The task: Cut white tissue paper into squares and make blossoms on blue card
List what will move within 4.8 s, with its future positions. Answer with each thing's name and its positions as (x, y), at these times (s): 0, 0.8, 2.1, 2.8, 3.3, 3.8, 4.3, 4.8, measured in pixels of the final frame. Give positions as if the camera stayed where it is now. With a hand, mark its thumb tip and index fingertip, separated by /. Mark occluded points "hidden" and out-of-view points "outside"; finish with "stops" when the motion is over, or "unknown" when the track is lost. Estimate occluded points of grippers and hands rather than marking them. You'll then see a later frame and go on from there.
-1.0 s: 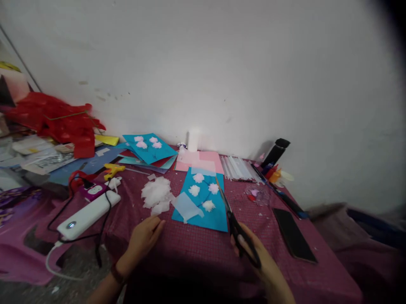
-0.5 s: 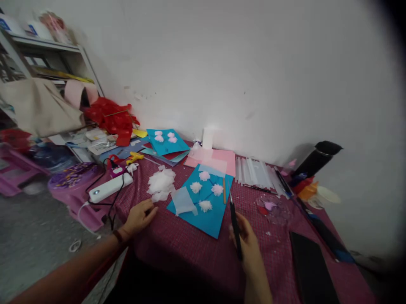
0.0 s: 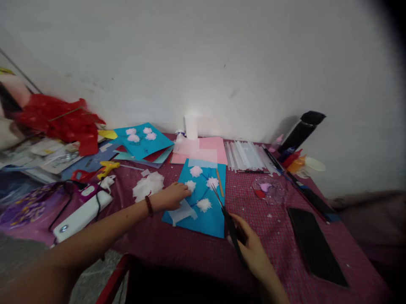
black scissors: (229, 221) (236, 220) (198, 244) (181, 224) (182, 223) (184, 226) (179, 220) (179, 221)
white tissue paper sheet: (181, 212) (164, 196) (150, 221) (154, 220) (152, 219) (147, 221) (151, 225) (153, 226)
left hand: (179, 202)/(189, 199) (161, 192)/(155, 190) (149, 214)/(157, 201) (152, 220)/(154, 200) (151, 216)/(150, 198) (152, 211)/(153, 221) (154, 213)/(154, 220) (148, 216)/(153, 224)
right hand: (228, 232)/(227, 214) (231, 227)/(232, 213) (209, 257)/(196, 248) (185, 239)/(177, 225) (183, 234)/(178, 227) (186, 241)/(179, 229) (179, 235)/(173, 225) (177, 235)/(173, 223)

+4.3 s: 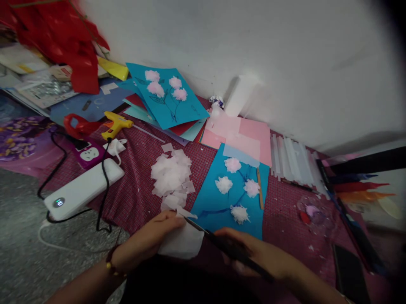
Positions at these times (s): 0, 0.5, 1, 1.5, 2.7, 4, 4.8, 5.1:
black scissors: (223, 244) (222, 245) (226, 243) (275, 274) (244, 258) (221, 213) (223, 213) (271, 254)
white tissue paper sheet: (183, 239) (183, 238) (182, 241) (217, 231) (226, 263) stops
narrow white tissue strip: hidden hidden (188, 214) hidden (195, 178) (199, 172) (184, 168) hidden
left hand: (187, 221)/(182, 227) (175, 220)/(180, 230) (177, 221)/(182, 229) (221, 208)/(225, 214) (194, 183)/(182, 181) (197, 176)/(188, 177) (185, 176)/(182, 175) (203, 219)/(198, 219)
right hand: (232, 279)/(211, 245) (227, 275)/(210, 240) (231, 271)/(214, 239) (296, 302)/(258, 265) (258, 299)/(225, 240) (226, 228)/(214, 215) (232, 225)/(214, 215) (293, 283)/(257, 253)

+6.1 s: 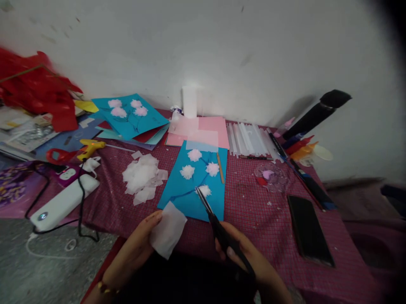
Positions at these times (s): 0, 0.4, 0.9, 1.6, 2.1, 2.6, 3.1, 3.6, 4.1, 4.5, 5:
black scissors: (219, 231) (216, 249) (206, 256) (208, 260) (198, 253) (191, 250) (194, 249) (194, 256) (192, 253) (199, 240) (185, 245)
white tissue paper sheet: (168, 229) (153, 225) (148, 237) (144, 232) (130, 245) (137, 243) (155, 240) (151, 241) (152, 241) (143, 215) (142, 211)
left hand: (166, 218)/(168, 216) (160, 218)/(159, 209) (141, 228)/(148, 216) (143, 241)/(150, 206) (120, 220)/(152, 211) (127, 222)/(154, 216) (156, 240)/(160, 241) (156, 236)/(160, 241) (155, 234)/(160, 240) (142, 212)/(150, 204) (138, 209)/(147, 196)
right hand: (224, 250)/(211, 226) (223, 281)/(209, 239) (216, 299)/(199, 247) (215, 293)/(199, 250) (202, 283)/(193, 249) (200, 273)/(189, 255) (201, 274)/(190, 250) (207, 292)/(189, 249) (202, 286)/(186, 245) (202, 263)/(194, 235) (187, 267)/(183, 245)

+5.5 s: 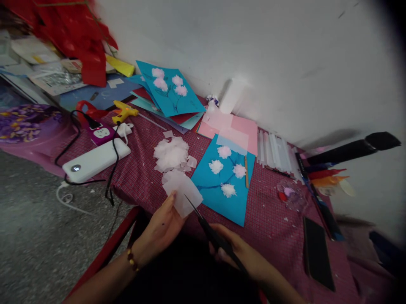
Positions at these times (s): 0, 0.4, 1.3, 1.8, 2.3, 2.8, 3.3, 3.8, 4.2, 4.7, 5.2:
black scissors: (213, 234) (210, 232) (212, 226) (212, 225) (212, 219) (213, 209) (205, 197) (202, 189) (203, 183) (199, 182) (199, 179)
white tissue paper sheet: (185, 195) (184, 195) (194, 199) (195, 198) (187, 206) (177, 178) (175, 172) (175, 171) (169, 162) (173, 161) (171, 159)
left hand: (178, 191)/(184, 182) (179, 190)/(185, 183) (199, 202)/(202, 195) (200, 201)/(203, 195) (194, 202)/(193, 200) (183, 173)/(181, 182) (177, 165)/(178, 169) (179, 164)/(181, 169) (172, 159)/(168, 161) (177, 159)/(175, 164) (174, 158)/(170, 161)
right hand: (215, 252)/(203, 231) (209, 247)/(202, 231) (213, 239)/(204, 227) (215, 235)/(205, 231) (216, 224)/(208, 231) (218, 226)/(206, 212) (211, 210)/(198, 199) (205, 195)/(197, 194) (208, 191)/(197, 189) (202, 188)/(195, 188) (200, 184)/(193, 182)

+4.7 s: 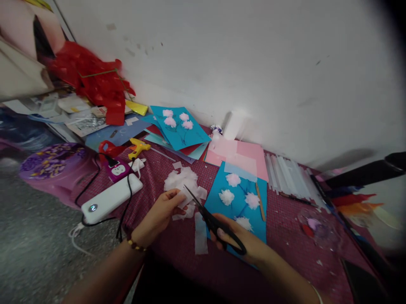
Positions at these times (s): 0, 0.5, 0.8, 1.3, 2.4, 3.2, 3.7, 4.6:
black scissors: (211, 221) (212, 217) (211, 224) (213, 221) (226, 225) (240, 257) (213, 260) (204, 253)
white tissue paper sheet: (184, 198) (182, 195) (178, 191) (174, 188) hidden hidden hidden hidden
white tissue strip: (201, 233) (201, 233) (201, 233) (201, 233) (201, 233) (189, 194) (184, 199) (175, 208)
left hand: (188, 196)/(186, 199) (184, 194)/(181, 197) (181, 190)/(178, 193) (178, 187)/(175, 190) (193, 211)/(195, 209) (188, 197)/(183, 195) unknown
right hand: (216, 231)/(207, 228) (213, 225)/(205, 219) (214, 234)/(205, 230) (215, 230)/(206, 223) (239, 236)/(221, 233) (252, 269)/(233, 267) (222, 280)/(203, 270) (198, 271)/(190, 244)

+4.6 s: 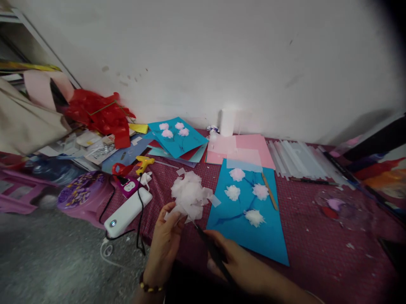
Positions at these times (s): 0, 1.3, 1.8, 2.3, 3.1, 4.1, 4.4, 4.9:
black scissors: (213, 249) (213, 229) (207, 217) (209, 219) (208, 215) (209, 220) (208, 218) (209, 216)
white tissue strip: (180, 210) (189, 199) (181, 199) (181, 191) (189, 195) (183, 190) (184, 193) (186, 191)
left hand: (181, 210)/(174, 204) (191, 199)/(186, 195) (178, 196)/(174, 196) (180, 188)/(176, 189) (191, 191)/(187, 193) (184, 190)/(180, 187) (186, 195)/(182, 189) (191, 194)/(187, 184)
right hand: (207, 266)/(199, 243) (208, 236)/(203, 229) (207, 222)/(203, 222) (211, 227)/(208, 231) (210, 219)/(208, 225) (211, 228)/(206, 229) (210, 225)/(206, 228) (207, 224)/(205, 224)

